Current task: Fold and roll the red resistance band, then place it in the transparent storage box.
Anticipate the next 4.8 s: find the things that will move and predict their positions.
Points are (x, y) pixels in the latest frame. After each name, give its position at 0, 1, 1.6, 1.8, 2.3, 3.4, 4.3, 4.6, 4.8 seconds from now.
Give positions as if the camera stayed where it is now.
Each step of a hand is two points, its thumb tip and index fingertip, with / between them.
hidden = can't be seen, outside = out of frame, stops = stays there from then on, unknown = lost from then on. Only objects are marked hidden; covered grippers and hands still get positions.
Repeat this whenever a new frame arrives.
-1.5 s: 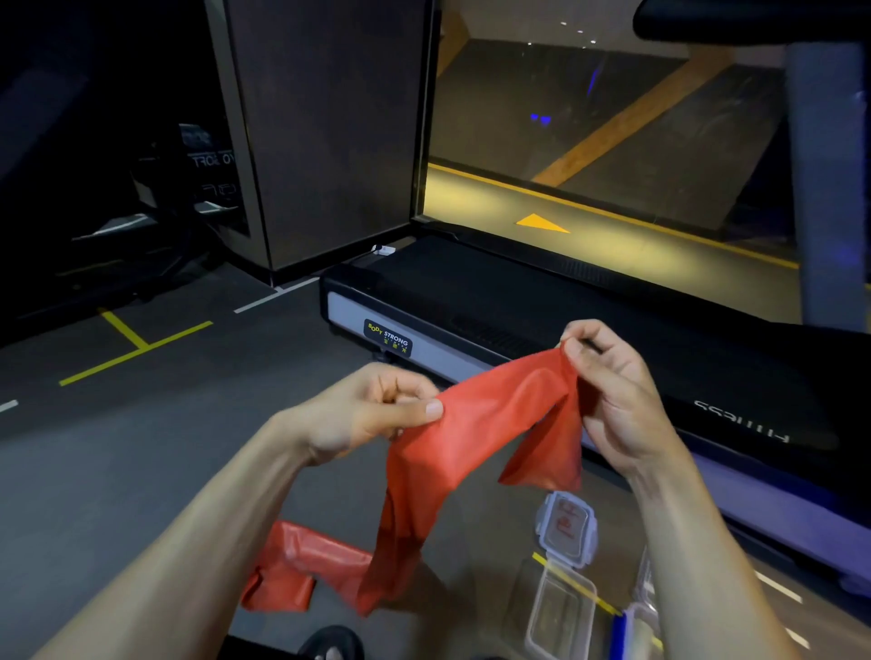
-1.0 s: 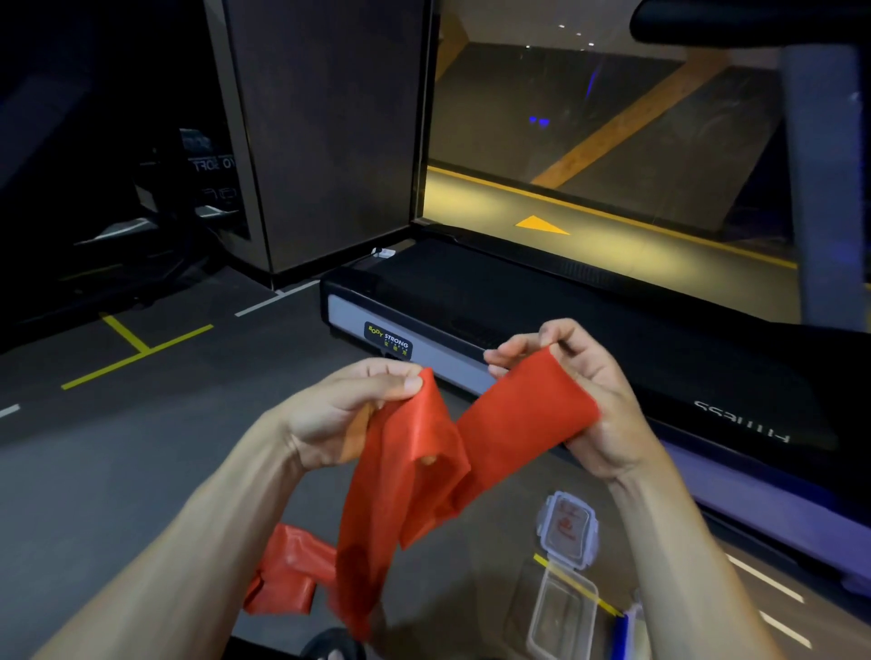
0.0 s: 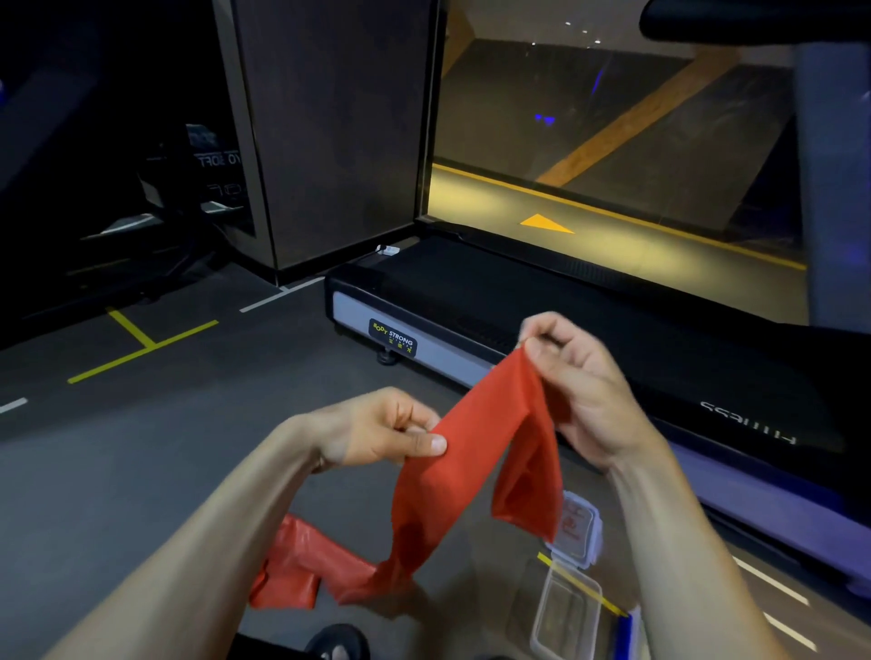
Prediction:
red resistance band: (460, 456) (441, 413) (426, 477) (415, 487) (480, 447) (419, 447) (425, 488) (486, 439) (489, 442)
left hand: (449, 446)/(435, 462) (428, 392)/(416, 404) (455, 420)/(448, 436) (450, 426)/(451, 442) (455, 433)/(447, 448) (439, 396)/(441, 414) (448, 442)/(437, 461) (445, 438)/(430, 452) (453, 444)/(446, 451)
right hand: (515, 344)/(518, 344) (530, 377)/(533, 378) (485, 379)/(484, 380) (455, 409)/(454, 410) (547, 349)/(541, 346) (488, 405)/(490, 405) (455, 407)/(458, 409) (554, 334)/(552, 338) (555, 335)/(550, 337)

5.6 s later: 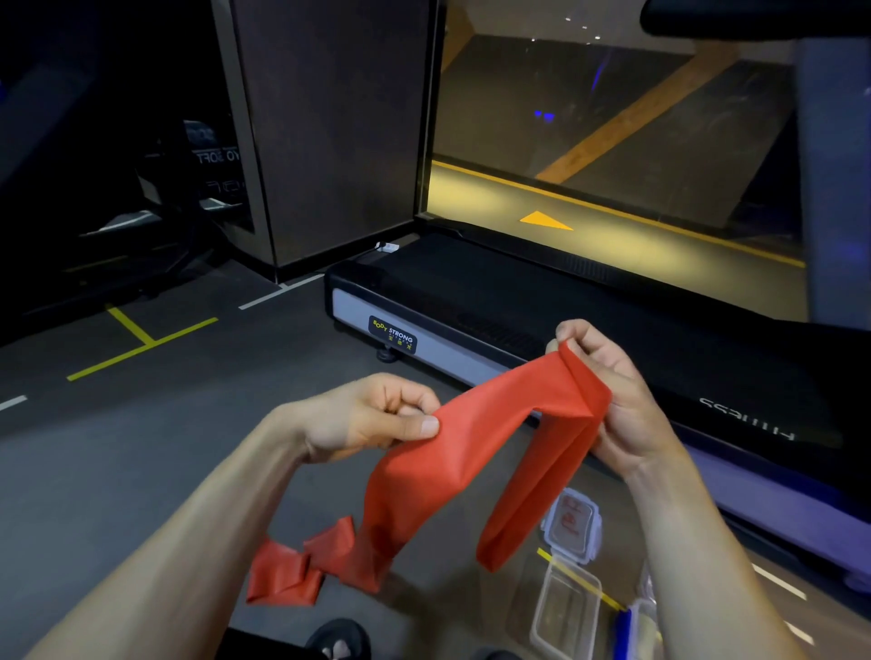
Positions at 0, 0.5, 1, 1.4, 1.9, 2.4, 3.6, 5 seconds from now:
red resistance band: (476, 429) (470, 452) (417, 455) (440, 477) (452, 472) (490, 446) (497, 438) (432, 486)
left hand: (442, 431)/(432, 436) (444, 445)/(437, 457) (444, 379)/(438, 389) (456, 413)/(445, 428) (455, 444)/(456, 454) (468, 447)/(462, 447) (457, 444)/(452, 445) (460, 415)/(447, 434)
right hand: (560, 339)/(557, 342) (558, 367)/(557, 365) (505, 398)/(505, 401) (489, 376)/(490, 380) (480, 402)/(482, 403) (549, 349)/(546, 350) (562, 367)/(555, 365) (460, 406)/(460, 407)

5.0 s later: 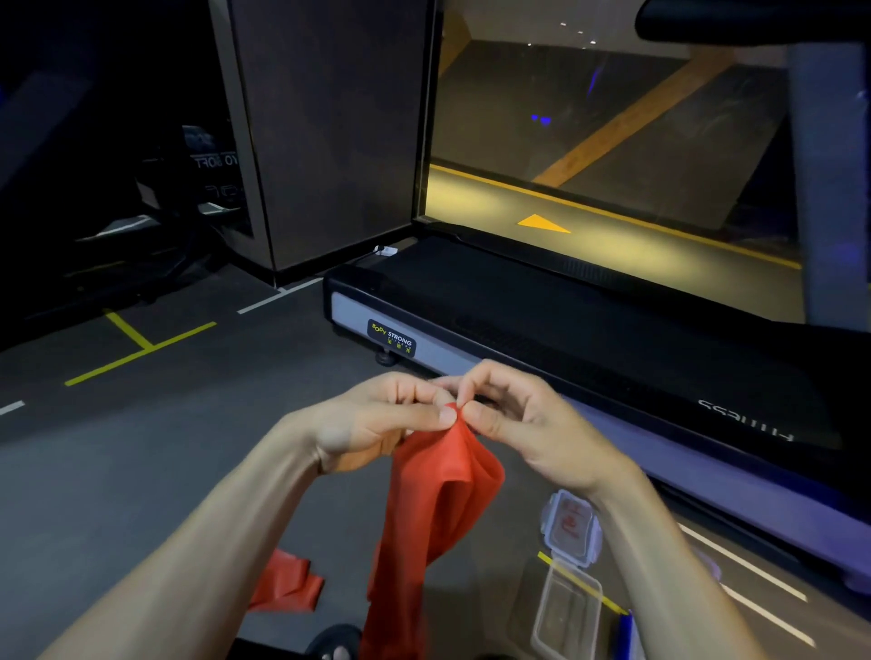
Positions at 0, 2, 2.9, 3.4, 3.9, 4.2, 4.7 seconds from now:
red resistance band: (433, 490) (450, 494) (502, 435) (474, 417) (449, 490) (446, 492) (452, 489)
left hand: (460, 419)/(447, 437) (474, 423)/(471, 442) (455, 444)/(448, 445) (444, 406)/(429, 414) (467, 402)/(460, 415) (464, 417)/(445, 436) (449, 458)/(444, 476)
right hand: (461, 410)/(461, 410) (470, 393)/(471, 400) (528, 360)/(525, 360) (529, 377)/(529, 377) (527, 358)/(522, 362) (468, 390)/(467, 393) (483, 386)/(488, 390)

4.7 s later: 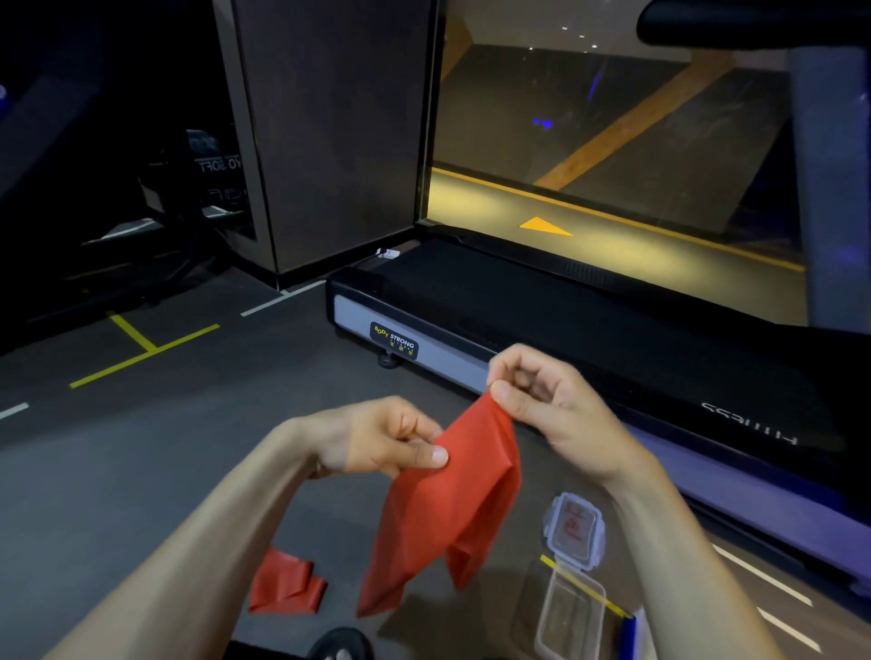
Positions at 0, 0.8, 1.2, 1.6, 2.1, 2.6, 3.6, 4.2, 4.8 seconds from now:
red resistance band: (456, 490) (484, 470) (436, 491) (444, 499) (445, 501) (482, 460) (446, 497) (470, 472) (474, 480)
left hand: (453, 460)/(448, 477) (452, 449)/(445, 462) (450, 400)/(455, 419) (462, 430)/(464, 448) (457, 466)/(435, 484) (462, 448)/(453, 462) (468, 422)/(478, 449) (457, 443)/(436, 465) (461, 452)/(447, 454)
right hand: (487, 388)/(491, 391) (539, 364)/(538, 368) (510, 387)/(504, 387) (465, 401)/(461, 404) (486, 397)/(487, 397) (522, 361)/(520, 364) (468, 396)/(466, 401) (507, 381)/(508, 382) (515, 381)/(515, 382)

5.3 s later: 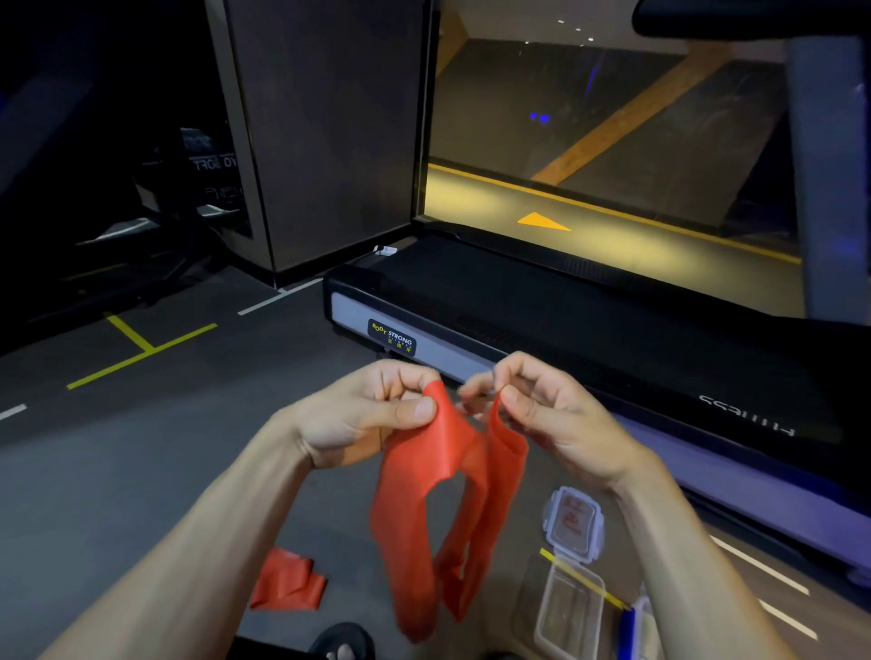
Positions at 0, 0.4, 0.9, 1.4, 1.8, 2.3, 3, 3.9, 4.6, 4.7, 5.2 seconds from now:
red resistance band: (442, 460) (453, 483) (463, 491) (467, 448) (470, 475) (440, 491) (457, 473) (484, 454) (446, 497) (450, 488) (494, 448)
left hand: (442, 414)/(431, 422) (459, 416)/(467, 425) (440, 449)/(455, 466) (449, 443)/(437, 448) (453, 439)/(440, 450) (463, 409)/(460, 429) (433, 450)/(411, 472) (441, 440)/(416, 455) (454, 422)/(451, 439) (449, 425)/(441, 446) (443, 452)/(414, 460)
right hand: (497, 392)/(496, 393) (453, 389)/(453, 392) (481, 385)/(484, 388) (507, 373)/(507, 373) (504, 377)/(507, 377) (485, 384)/(484, 387) (480, 396)/(485, 400) (499, 395)/(502, 399) (454, 404)/(454, 408) (458, 415)/(462, 418) (511, 382)/(512, 385)

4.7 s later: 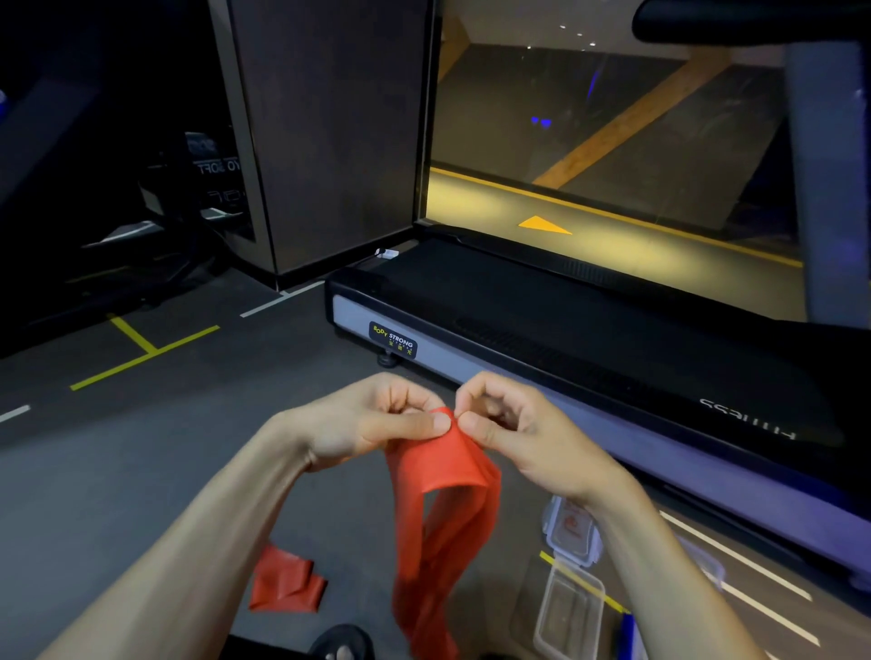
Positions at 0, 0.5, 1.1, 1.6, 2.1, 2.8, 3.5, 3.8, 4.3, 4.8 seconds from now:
red resistance band: (446, 487) (490, 448) (457, 455) (440, 495) (472, 469) (461, 495) (471, 467) (466, 453) (464, 457) (430, 481)
left hand: (447, 425)/(439, 446) (440, 451)/(412, 460) (427, 393)/(441, 415) (457, 436)/(451, 458) (431, 440)/(417, 462) (433, 429)/(425, 444) (425, 396)/(411, 394) (419, 372)/(408, 363) (430, 371)/(422, 358) (448, 396)/(442, 362)
right hand: (455, 415)/(459, 418) (507, 382)/(509, 385) (481, 412)/(483, 412) (459, 403)/(460, 406) (487, 398)/(490, 400) (484, 404)/(482, 405) (468, 406)/(471, 408) (472, 403)/(476, 407) (475, 405)/(478, 407) (446, 399)/(451, 397)

